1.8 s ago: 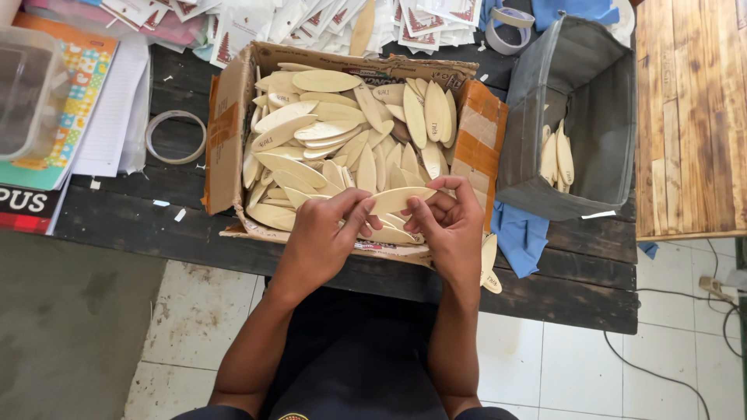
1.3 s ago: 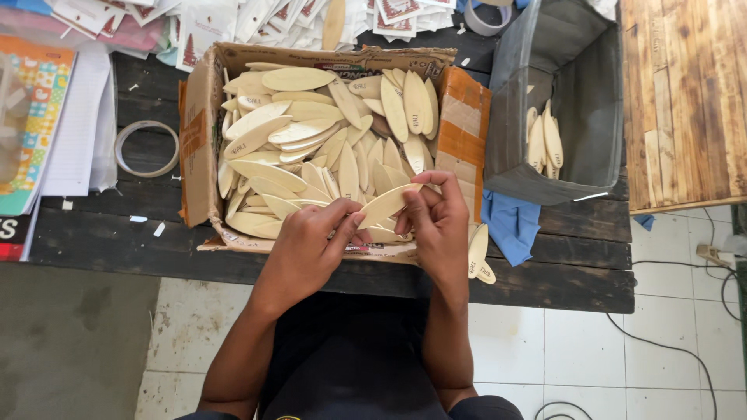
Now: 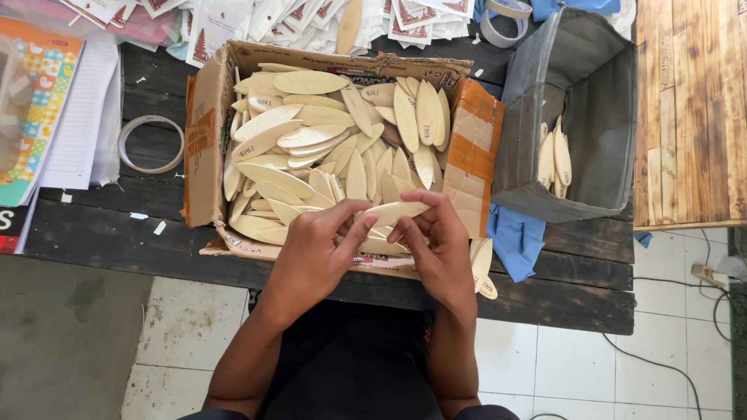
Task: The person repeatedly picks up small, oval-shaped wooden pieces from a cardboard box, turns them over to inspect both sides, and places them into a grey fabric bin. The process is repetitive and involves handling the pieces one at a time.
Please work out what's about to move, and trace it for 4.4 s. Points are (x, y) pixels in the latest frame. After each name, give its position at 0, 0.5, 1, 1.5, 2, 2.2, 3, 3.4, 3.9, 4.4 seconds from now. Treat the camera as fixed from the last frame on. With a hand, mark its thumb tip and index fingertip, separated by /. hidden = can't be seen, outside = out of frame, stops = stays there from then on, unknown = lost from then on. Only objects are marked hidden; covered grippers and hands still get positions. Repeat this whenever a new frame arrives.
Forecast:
oval wooden piece: (393, 213) (390, 217) (388, 218) (393, 224) (399, 209) (397, 204) (493, 262) (488, 252) stops
small stack of oval wooden pieces: (482, 268) (482, 268) (482, 268) (482, 268) (482, 268) (482, 268) (482, 268) (468, 261) (475, 261) (479, 249)
left hand: (374, 216)/(375, 214) (371, 227)/(380, 234) (373, 227)/(376, 236) (364, 244)/(382, 247) (379, 246)/(384, 241) (375, 245)/(381, 240) (396, 243)/(394, 227) stops
right hand: (404, 221)/(405, 194) (400, 222)/(399, 189) (401, 223)/(401, 191) (407, 226)/(408, 189) (398, 222)/(430, 188) (374, 226)/(418, 185) (487, 266)/(499, 249) (477, 253)/(491, 238) (452, 281)/(498, 231) (473, 255)/(491, 234)

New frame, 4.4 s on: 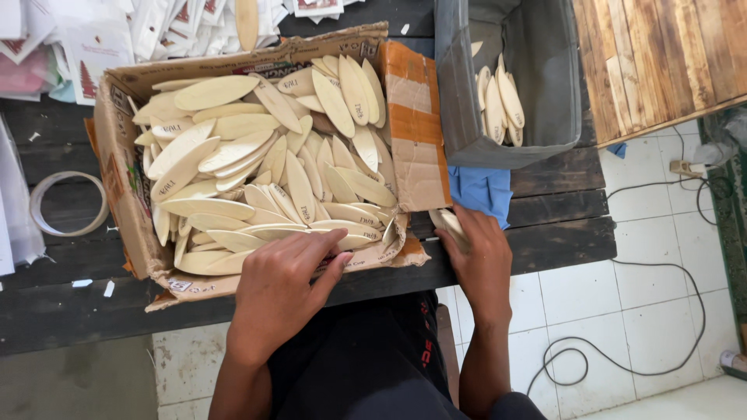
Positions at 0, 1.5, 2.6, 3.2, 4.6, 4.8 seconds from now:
small stack of oval wooden pieces: (442, 225) (437, 229) (454, 249) stops
oval wooden piece: hidden hidden (317, 239) (312, 221) (315, 239) (315, 240)
left hand: (346, 255)/(343, 235) (341, 259)/(339, 241) (298, 229)/(301, 216) (302, 235)/(307, 222) (296, 256)/(318, 219) (298, 252)/(318, 217)
right hand: (439, 231)/(452, 205) (432, 233)/(453, 204) (336, 239)/(336, 239) (322, 229)/(328, 171) (330, 245)/(329, 191) (330, 244)/(327, 191)

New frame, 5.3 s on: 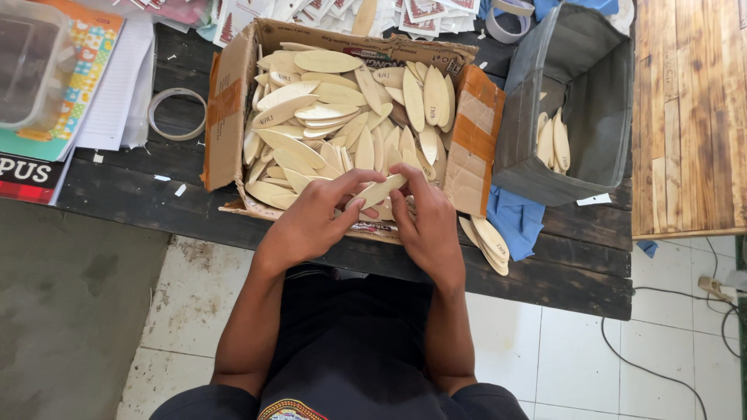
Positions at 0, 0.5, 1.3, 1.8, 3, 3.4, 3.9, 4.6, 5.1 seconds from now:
left hand: (359, 202)/(389, 175) (356, 205)/(385, 183) (361, 206)/(389, 185) (364, 206)/(389, 189) (368, 197)/(386, 180) (372, 199)/(382, 191) (372, 199)/(371, 208) (375, 183)/(367, 199) (378, 179)/(374, 203)
right hand: (394, 192)/(390, 166) (387, 198)/(393, 189) (388, 201)/(391, 188) (384, 202)/(391, 190) (395, 194)/(382, 188) (390, 197)/(381, 190) (392, 198)/(381, 190) (397, 189)/(382, 170) (392, 190)/(379, 181)

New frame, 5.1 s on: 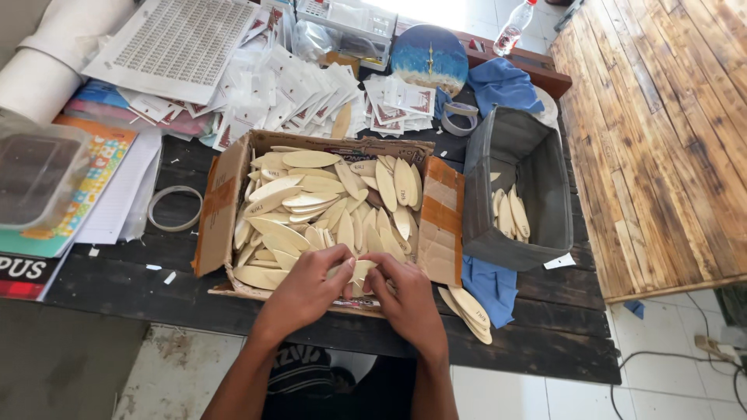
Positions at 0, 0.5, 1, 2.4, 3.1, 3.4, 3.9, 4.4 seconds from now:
left hand: (356, 261)/(354, 282) (357, 260)/(355, 275) (354, 270)/(357, 278) (356, 261)/(361, 273) (356, 264)/(363, 266) (354, 263)/(364, 266) (360, 255)/(364, 261) (361, 257)/(373, 257)
right hand: (369, 270)/(358, 262) (372, 272)/(360, 256) (371, 277)/(360, 261) (371, 266)/(362, 252) (372, 264)/(361, 249) (372, 264)/(361, 249) (373, 255)/(368, 250) (375, 258)/(372, 251)

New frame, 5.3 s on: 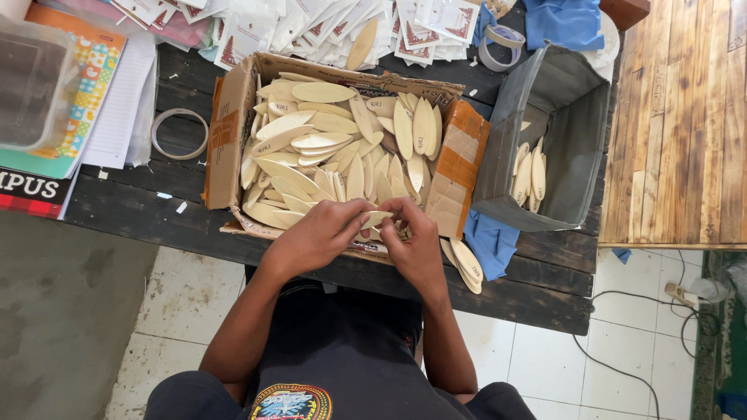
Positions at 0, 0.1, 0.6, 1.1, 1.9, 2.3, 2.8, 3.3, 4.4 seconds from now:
oval wooden piece: (369, 219) (370, 218) (369, 218) (367, 218) (383, 207) stops
left hand: (368, 217)/(374, 224) (366, 217)/(372, 223) (363, 216)/(370, 223) (358, 219)/(373, 219) (359, 218)/(380, 219) (362, 220)/(374, 229) (362, 225)/(364, 234) (364, 226)/(362, 236) (368, 224)/(369, 235)
right hand: (386, 221)/(381, 212) (384, 222)/(380, 212) (379, 222)/(380, 210) (377, 219)/(379, 207) (406, 203)/(410, 187) (404, 204)/(407, 187) (404, 206)/(407, 189) (405, 208)/(406, 190) (376, 222)/(400, 180)

